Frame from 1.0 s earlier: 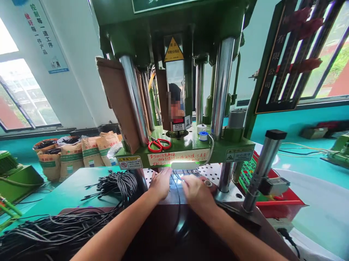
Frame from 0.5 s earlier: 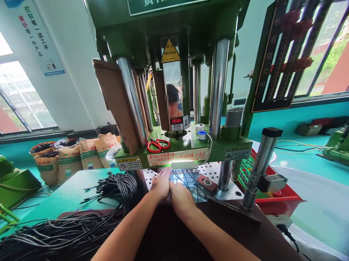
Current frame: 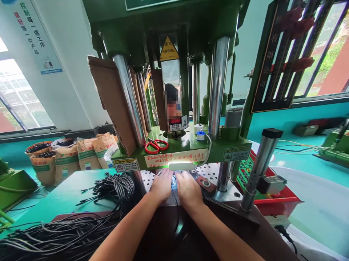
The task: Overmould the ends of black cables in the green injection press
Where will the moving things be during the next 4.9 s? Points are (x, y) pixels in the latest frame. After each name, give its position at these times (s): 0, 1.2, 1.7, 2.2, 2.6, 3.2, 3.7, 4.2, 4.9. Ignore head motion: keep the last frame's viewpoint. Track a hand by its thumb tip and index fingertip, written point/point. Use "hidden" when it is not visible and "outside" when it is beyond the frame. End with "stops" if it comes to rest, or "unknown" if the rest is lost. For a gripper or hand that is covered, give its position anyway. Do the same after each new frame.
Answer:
bunch of black cables: (185, 226) (189, 217) (189, 216) (190, 217) (190, 216) (190, 216) (190, 215) (190, 213) (188, 220)
right hand: (179, 180)/(177, 180) (187, 180)/(185, 183) (185, 179)/(182, 181) (188, 177)/(185, 177) (193, 175)/(191, 176) (191, 176)/(188, 176) (183, 175)/(183, 172) (185, 174)/(184, 174) (175, 177)/(174, 176)

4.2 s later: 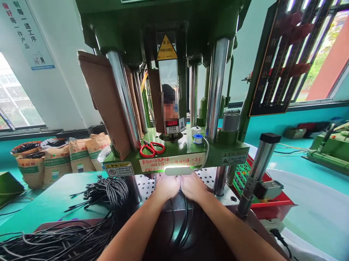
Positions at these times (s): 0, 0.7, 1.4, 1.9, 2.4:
bunch of black cables: (186, 219) (184, 228) (183, 230) (185, 224) (187, 225)
left hand: (178, 177)/(177, 177) (167, 183)/(171, 175) (170, 183)/(173, 176) (171, 183)/(174, 175) (173, 182)/(175, 178)
right hand: (181, 178)/(180, 178) (171, 182)/(170, 180) (167, 184)/(169, 179) (177, 180)/(177, 175) (178, 179)/(177, 178)

